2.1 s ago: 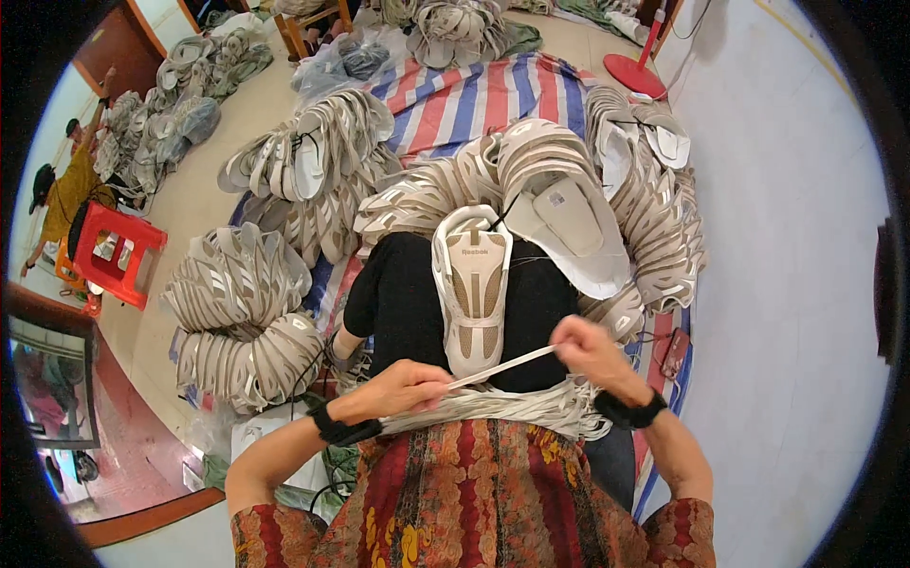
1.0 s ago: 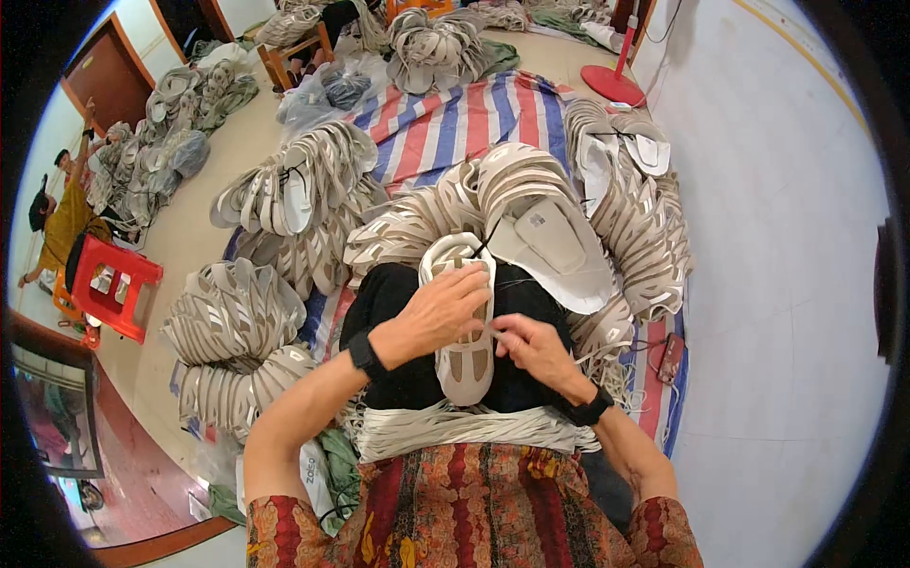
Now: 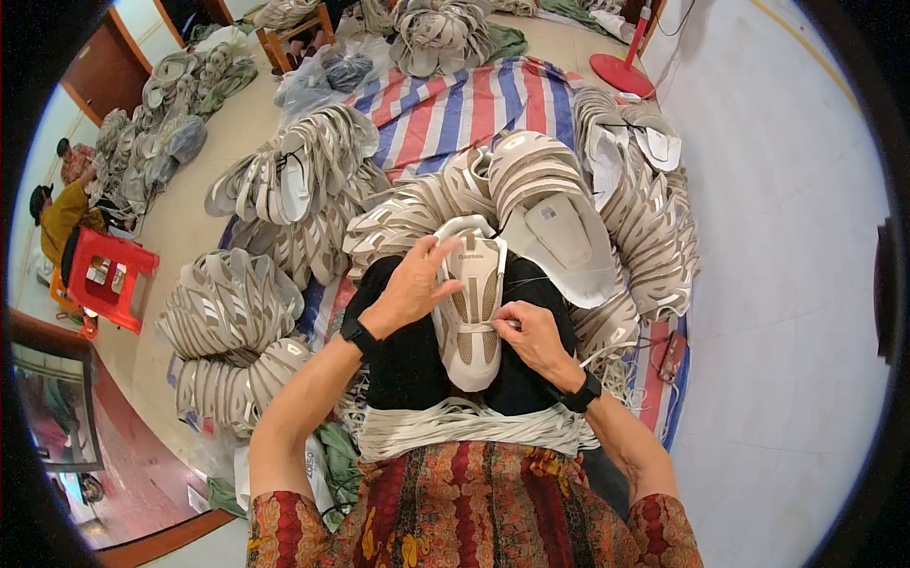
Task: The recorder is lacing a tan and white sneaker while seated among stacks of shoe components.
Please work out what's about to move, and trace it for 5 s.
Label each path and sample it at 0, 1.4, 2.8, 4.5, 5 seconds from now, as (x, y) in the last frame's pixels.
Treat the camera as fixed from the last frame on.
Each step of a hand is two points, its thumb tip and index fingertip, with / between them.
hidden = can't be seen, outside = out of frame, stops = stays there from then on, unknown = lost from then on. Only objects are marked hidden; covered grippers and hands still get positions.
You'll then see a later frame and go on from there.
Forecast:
flat off-white shoelace: (491, 325) (474, 324) (442, 318) (493, 305) (473, 332)
left hand: (457, 280)/(452, 237) (463, 314)/(455, 318) (297, 298)/(294, 290) (125, 505)/(121, 500) (167, 331)/(171, 315)

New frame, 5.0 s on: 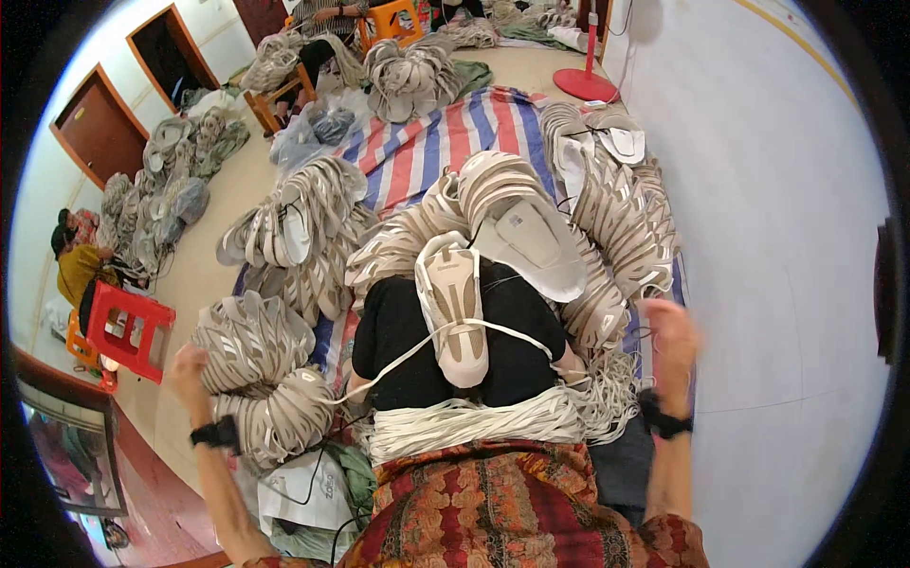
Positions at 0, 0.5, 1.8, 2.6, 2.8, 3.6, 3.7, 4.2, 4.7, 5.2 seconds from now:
flat off-white shoelace: (456, 324) (470, 322) (477, 331) (476, 324) (476, 324) (463, 324) (462, 325) (466, 336) (469, 336) (461, 330)
left hand: (192, 357)/(195, 344) (472, 284)/(477, 284) (480, 312)/(475, 316) (474, 306)/(475, 304) (475, 318)/(478, 314) (421, 267)/(426, 247) (421, 286)/(420, 264) (458, 336)/(459, 337) (459, 334)/(458, 339) (462, 330)/(458, 298)
right hand: (666, 323)/(655, 310) (493, 323)/(491, 329) (493, 327)/(491, 334) (491, 318)/(481, 298) (490, 320)/(485, 302) (490, 317)/(486, 307) (481, 313)/(478, 309) (474, 320)/(472, 320) stops

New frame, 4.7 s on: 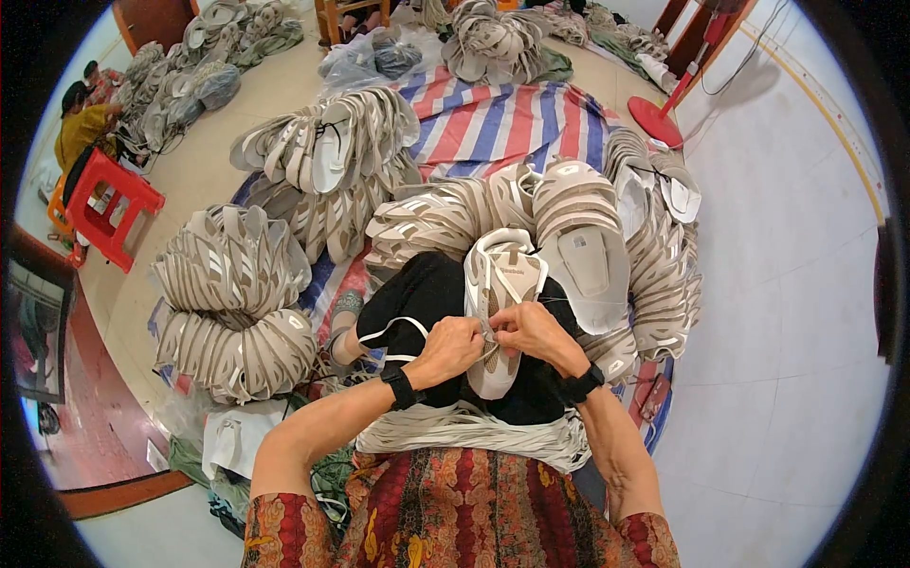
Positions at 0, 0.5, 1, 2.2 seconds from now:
left hand: (479, 335)/(473, 337) (484, 333)/(493, 300) (482, 334)/(481, 318) (488, 243)/(490, 252)
right hand: (501, 335)/(493, 326) (500, 333)/(503, 328) (498, 326)/(500, 322) (509, 276)/(517, 276)

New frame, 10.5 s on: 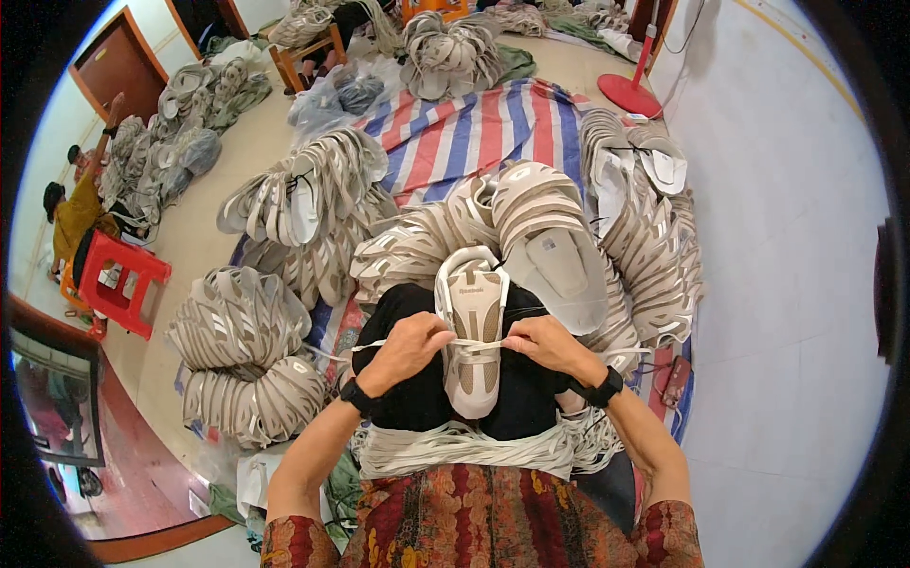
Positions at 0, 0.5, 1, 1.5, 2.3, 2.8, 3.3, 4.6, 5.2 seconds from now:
flat off-white shoelace: (476, 344) (473, 348) (484, 347) (468, 362) (477, 354) (484, 356) (472, 349) (462, 355) (480, 346)
left hand: (447, 333)/(444, 329) (406, 351)/(402, 358) (178, 432)/(181, 433) (132, 472)/(128, 467) (480, 323)/(482, 324) (492, 335)/(491, 335) (447, 320)/(452, 319) (450, 350)/(453, 328) (446, 354)/(454, 343)
right hand: (505, 342)/(512, 342) (540, 344)/(547, 349) unknown

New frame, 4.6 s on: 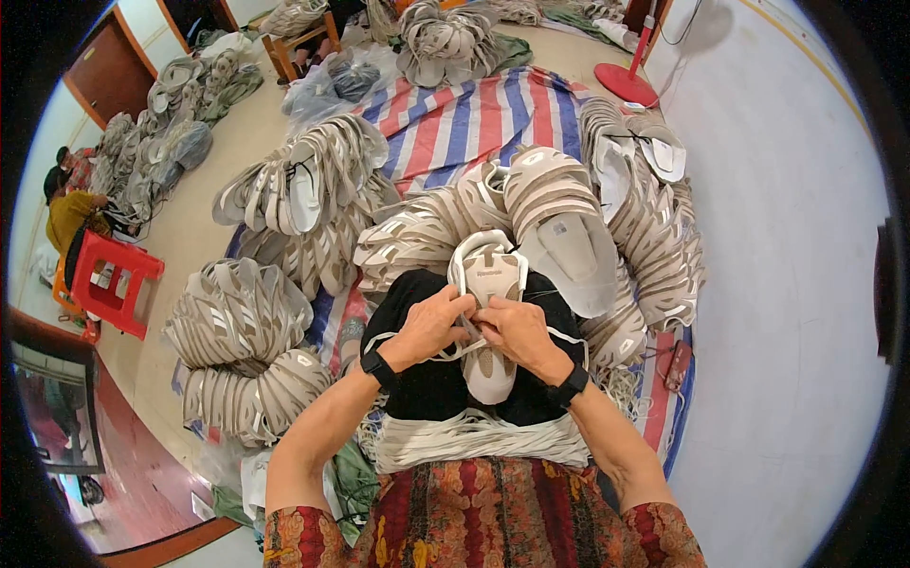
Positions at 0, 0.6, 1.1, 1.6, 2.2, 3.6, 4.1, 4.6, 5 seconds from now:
flat off-white shoelace: (476, 341) (496, 331) (485, 339) (490, 338) (495, 335) (505, 351) (485, 327) (489, 326) (495, 326)
left hand: (464, 336)/(467, 314) (460, 340)/(468, 328) (454, 371)/(449, 362) (465, 356)/(457, 350) (478, 340)/(469, 346) (504, 326)/(506, 318) (239, 274)/(238, 269) (464, 314)/(453, 305) (451, 307)/(438, 323)
right hand: (483, 326)/(481, 321) (681, 210)/(681, 210) (502, 327)/(494, 314) (560, 306)/(550, 283) (542, 306)/(535, 295) (516, 332)/(518, 307) (547, 279)/(547, 270) (540, 377)/(533, 338) (583, 315)/(569, 297)

